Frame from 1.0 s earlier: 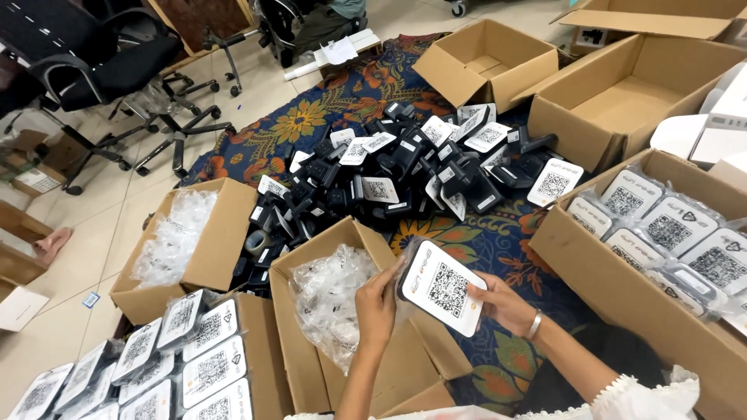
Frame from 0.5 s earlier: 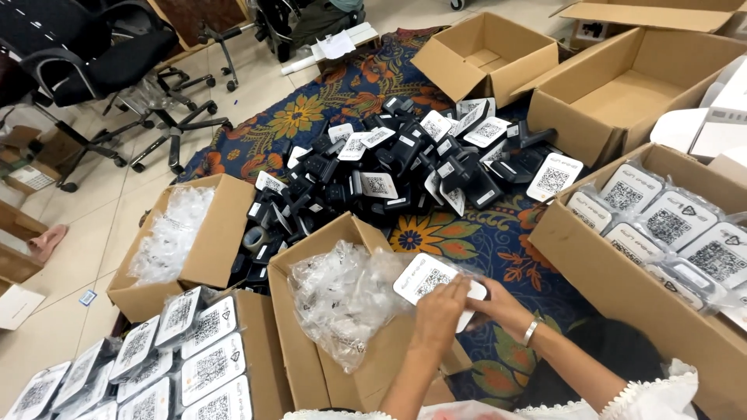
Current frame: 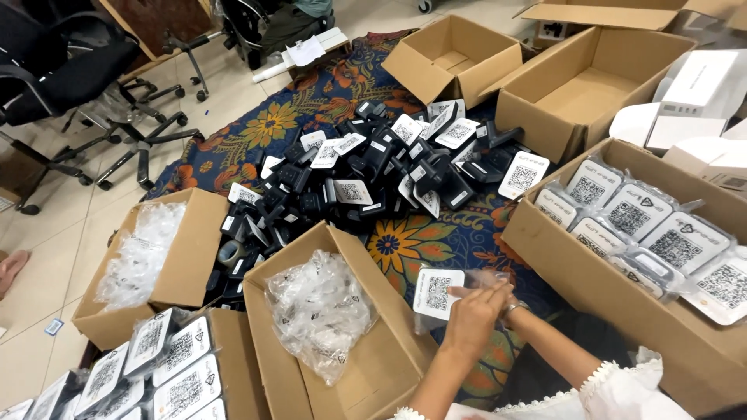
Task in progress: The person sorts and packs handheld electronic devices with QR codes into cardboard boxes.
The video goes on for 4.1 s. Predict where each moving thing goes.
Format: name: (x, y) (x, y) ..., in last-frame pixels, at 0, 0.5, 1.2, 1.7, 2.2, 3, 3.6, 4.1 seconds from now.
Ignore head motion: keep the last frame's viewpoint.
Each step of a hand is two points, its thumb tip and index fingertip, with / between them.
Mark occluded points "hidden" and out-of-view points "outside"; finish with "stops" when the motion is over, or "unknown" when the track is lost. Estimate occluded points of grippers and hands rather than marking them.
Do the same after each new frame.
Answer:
QR code device in clear plastic bag: (441, 294) (463, 336) (463, 332) (464, 331) (460, 334) (552, 248) (734, 298) (695, 316)
left hand: (496, 307)/(508, 286) (445, 295)/(450, 277) (407, 269)/(408, 268) (439, 293)/(448, 295) (437, 283)/(431, 280) (515, 259)/(513, 251) (722, 303)/(686, 246) (678, 282)/(691, 268)
right hand: (459, 288)/(465, 279) (456, 294)/(458, 291) (509, 263)/(501, 256) (480, 300)/(472, 294) (459, 308)/(453, 302) (564, 262)/(555, 252) (744, 308)/outside (689, 332)/(723, 307)

